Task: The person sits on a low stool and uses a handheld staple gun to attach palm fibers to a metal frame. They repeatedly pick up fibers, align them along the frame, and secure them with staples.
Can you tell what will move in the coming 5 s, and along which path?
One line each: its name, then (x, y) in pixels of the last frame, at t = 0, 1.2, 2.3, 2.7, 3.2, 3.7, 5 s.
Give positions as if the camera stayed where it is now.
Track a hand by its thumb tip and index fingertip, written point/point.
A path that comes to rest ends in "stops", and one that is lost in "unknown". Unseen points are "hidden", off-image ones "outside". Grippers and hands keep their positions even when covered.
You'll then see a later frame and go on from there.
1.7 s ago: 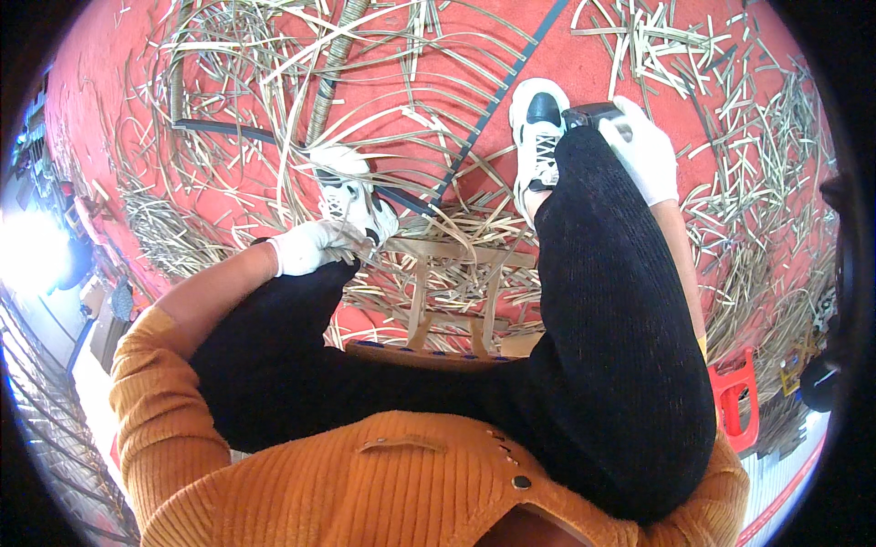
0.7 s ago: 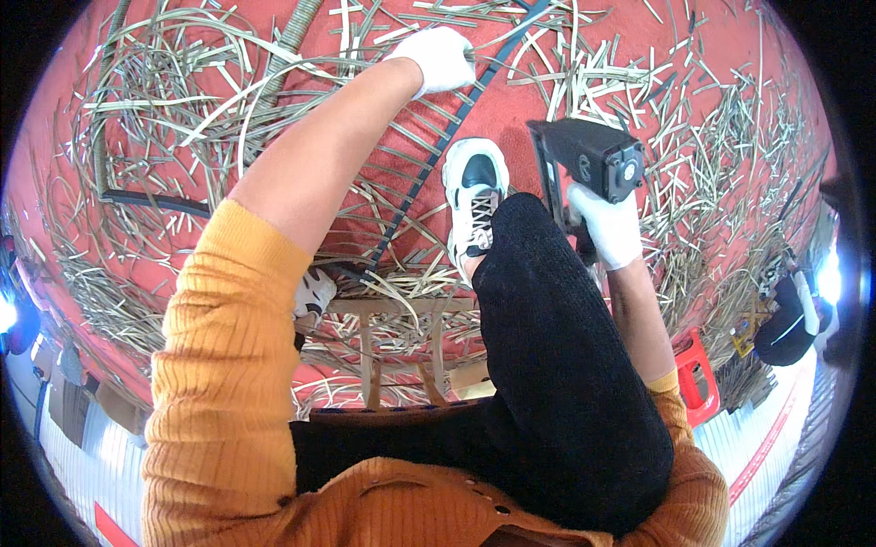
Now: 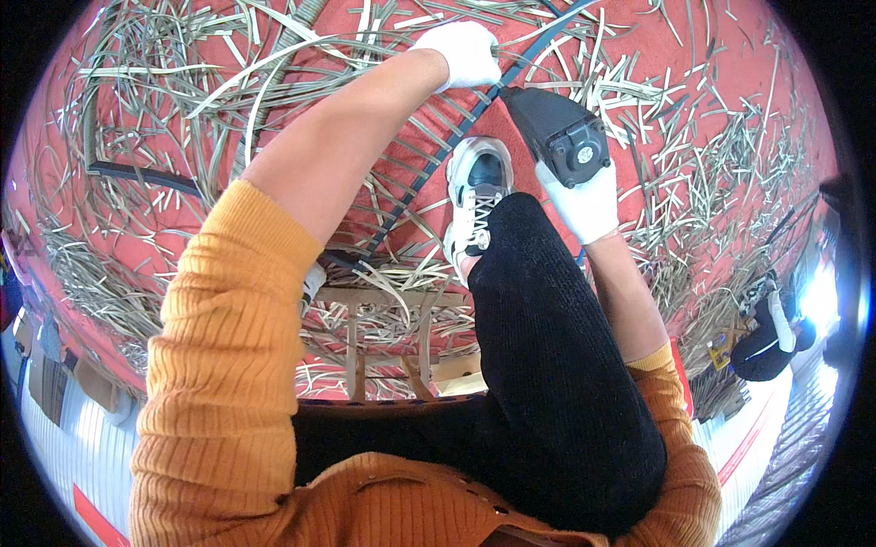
black pneumatic staple gun: (558, 134) (567, 126) (567, 120) (568, 116) (577, 117) stops
small bunch of palm fibers: (301, 52) (320, 49) (314, 50) (314, 49) (313, 44) (289, 38) (315, 40)
left hand: (491, 74)/(485, 64) (515, 53)/(506, 48) (495, 47)/(483, 37) (500, 43)/(486, 39) (499, 0)/(501, 3) (429, 58)/(425, 48) (511, 37)/(495, 33)
right hand: (536, 165)/(547, 157) (543, 156)/(548, 148) (542, 150)/(551, 142) (545, 144)/(553, 133) (553, 141)/(557, 133) stops

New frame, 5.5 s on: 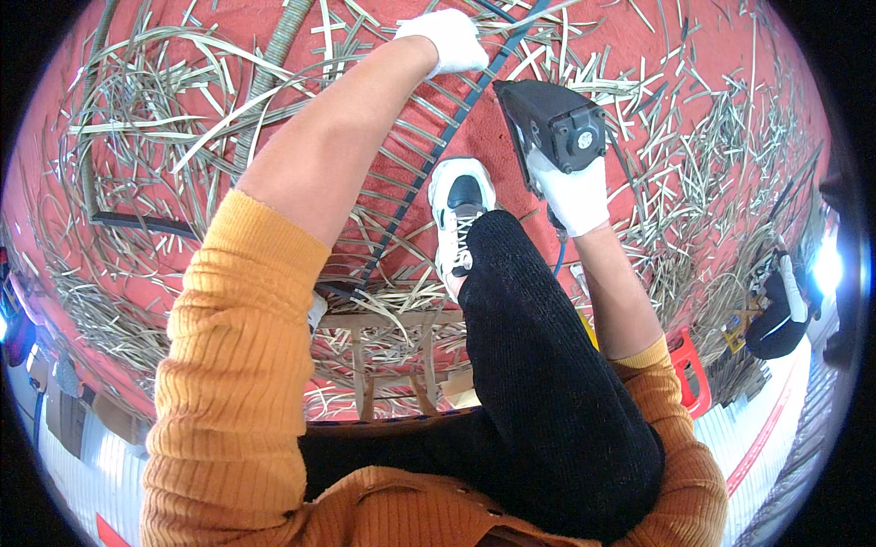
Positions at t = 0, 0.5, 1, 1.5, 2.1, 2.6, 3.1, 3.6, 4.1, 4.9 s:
black pneumatic staple gun: (554, 123) (556, 118) (554, 114) (581, 190) (587, 243) (560, 198) (537, 164) (532, 167) (496, 175) (466, 171)
dark metal frame: (283, 38) (283, 38) (283, 38) (272, 67) (171, 34) (151, 51) (219, 47) (190, 116) stops
small bunch of palm fibers: (294, 77) (294, 80) (293, 83) (269, 229) (153, 225) (192, 120) (261, 135) (245, 138) (226, 126) (255, 129)
left hand: (479, 60)/(462, 56) (475, 62)/(464, 57) (477, 61)/(466, 54) (396, 217)/(379, 192) (223, 222)/(215, 193) (309, 47)/(297, 40) (415, 118)/(391, 91) (408, 135)/(412, 124) (392, 120)/(384, 113) (403, 120)/(399, 106)
right hand: (529, 152)/(533, 143) (530, 148)/(536, 134) (525, 145)/(532, 131) (562, 208)/(563, 208) (563, 266)/(566, 259) (536, 223)/(541, 219) (518, 188)/(523, 188) (516, 190)/(521, 186) (475, 211)/(487, 192) (453, 209)/(462, 186)

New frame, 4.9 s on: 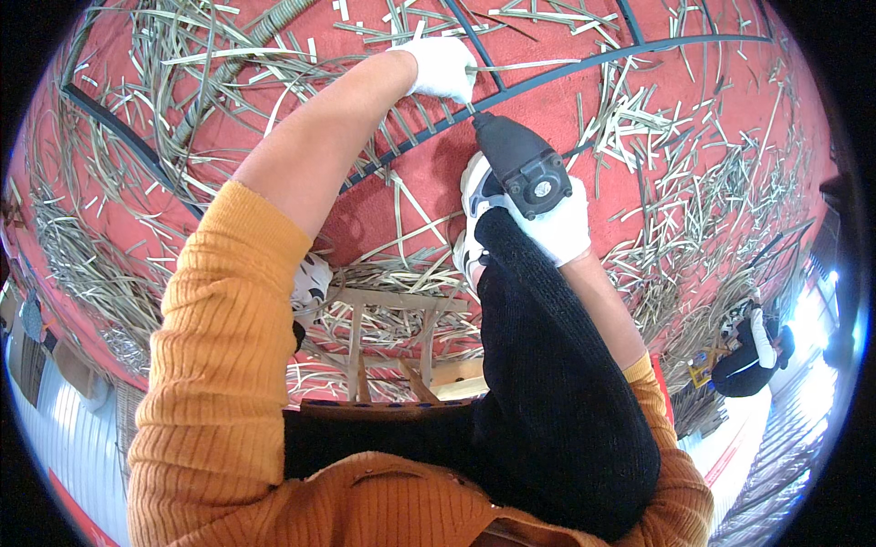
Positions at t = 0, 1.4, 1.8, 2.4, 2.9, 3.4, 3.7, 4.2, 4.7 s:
black pneumatic staple gun: (523, 163) (519, 161) (534, 152) (538, 155) (542, 155) (543, 153) (543, 152) (541, 150) (602, 195)
small bunch of palm fibers: (308, 71) (313, 71) (305, 61) (293, 54) (328, 27) (330, 27) (329, 25) (330, 24) hidden
left hand: (465, 101)/(461, 87) (465, 101)/(461, 86) (500, 49)/(499, 43) (498, 66)/(484, 74) (478, 69)/(467, 68) (478, 70)/(467, 66) (478, 71)/(467, 67) (476, 69)/(467, 68) (368, 48)/(358, 35)
right hand: (504, 195)/(515, 176) (497, 191)/(509, 172) (514, 181)/(524, 173) stops

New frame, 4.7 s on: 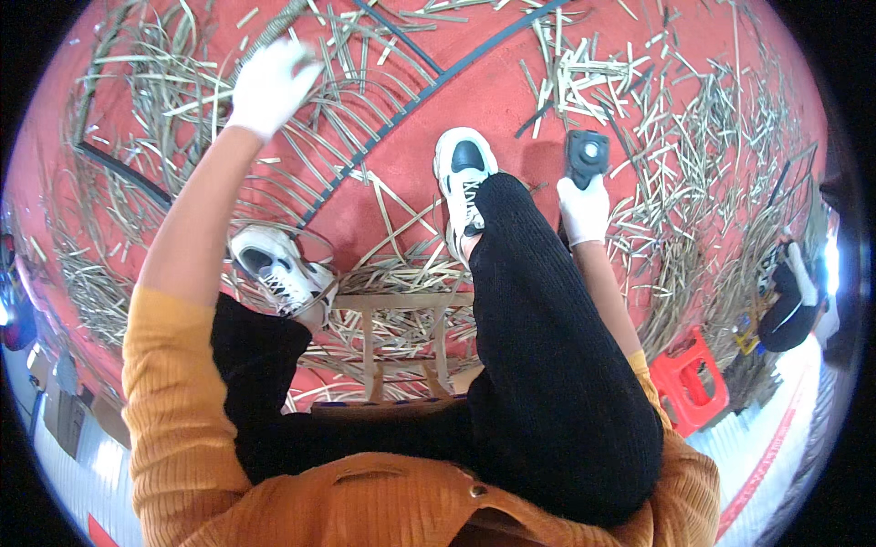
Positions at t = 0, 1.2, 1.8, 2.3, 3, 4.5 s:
black pneumatic staple gun: (584, 157) (574, 214) stops
long bundle of palm fibers: hidden hidden hidden hidden (659, 293) (634, 477)
left hand: (318, 70)/(310, 62) (634, 416)/(644, 404) (560, 399)/(603, 382) (560, 403)/(600, 387) (576, 403)/(592, 389) (656, 490)/(662, 478)
right hand: (562, 183)/(573, 172) (602, 381)/(614, 375) (602, 392)/(615, 387) (629, 311)/(644, 308) (634, 298)/(654, 287) (633, 475)/(615, 465)

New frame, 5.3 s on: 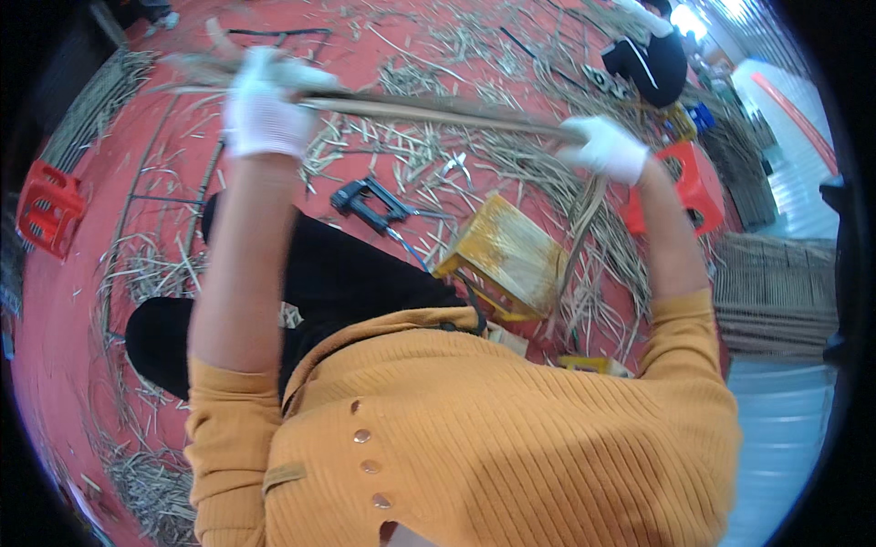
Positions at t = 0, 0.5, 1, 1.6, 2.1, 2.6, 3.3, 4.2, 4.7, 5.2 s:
black pneumatic staple gun: (370, 202) (370, 202) (370, 202) (370, 202) (370, 202) (361, 204) (315, 173) (297, 203) (295, 201) (313, 181)
long bundle of palm fibers: (438, 114) (286, 165) (45, 325) (198, 310) (168, 272) (171, 291) (187, 285) (189, 293) (188, 297) (197, 287)
left hand: (278, 45)/(269, 77) (75, 352)/(73, 349) unknown
right hand: (566, 160)/(556, 148) (528, 82)/(524, 72) (149, 109)/(140, 94) (379, 220)/(384, 207) (259, 187)/(256, 197) (346, 193)/(357, 184) (310, 181)/(313, 180) (290, 209)/(291, 207) (287, 210)/(288, 207) (304, 194)/(310, 191)

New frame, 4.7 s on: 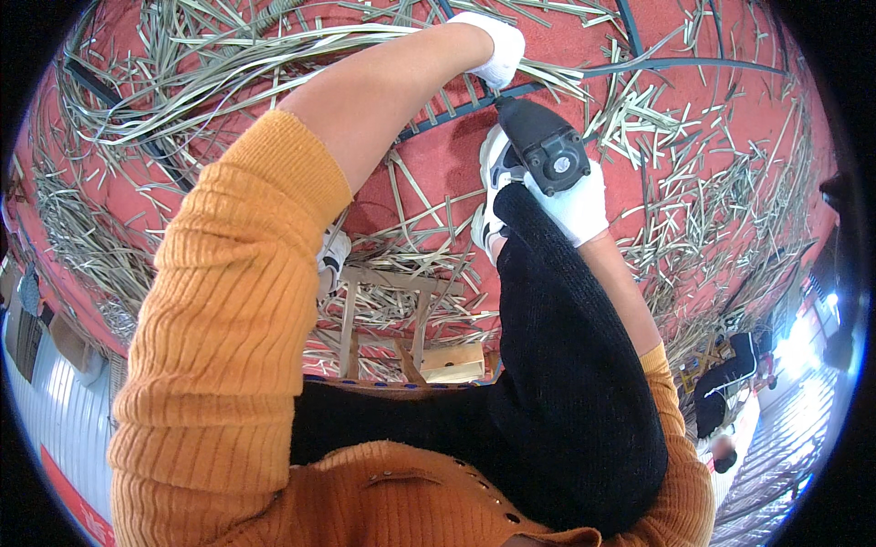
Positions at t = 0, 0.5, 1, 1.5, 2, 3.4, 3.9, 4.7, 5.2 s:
black pneumatic staple gun: (545, 142) (586, 149) (588, 170) (574, 168) (512, 168) (517, 166) (508, 162) (521, 170) (522, 172)
long bundle of palm fibers: (233, 75) (259, 86) (190, 128) (202, 130) (210, 101) (231, 102) (215, 100) (188, 110) (185, 104)
left hand: (493, 73)/(493, 66) (486, 69)/(488, 64) (476, 67)/(475, 66) (472, 62)/(470, 66) (465, 86)/(459, 72) (462, 80)/(460, 70) (473, 80)/(465, 63) (500, 65)/(490, 61) (473, 64)/(466, 55)
right hand: (526, 171)/(532, 160) (565, 181)/(573, 175) (585, 190)/(587, 191) (565, 197)/(570, 196) (513, 201)/(523, 170) (501, 199)/(510, 151) (495, 192)/(506, 152) (518, 200)/(530, 179) (514, 204)/(526, 178)

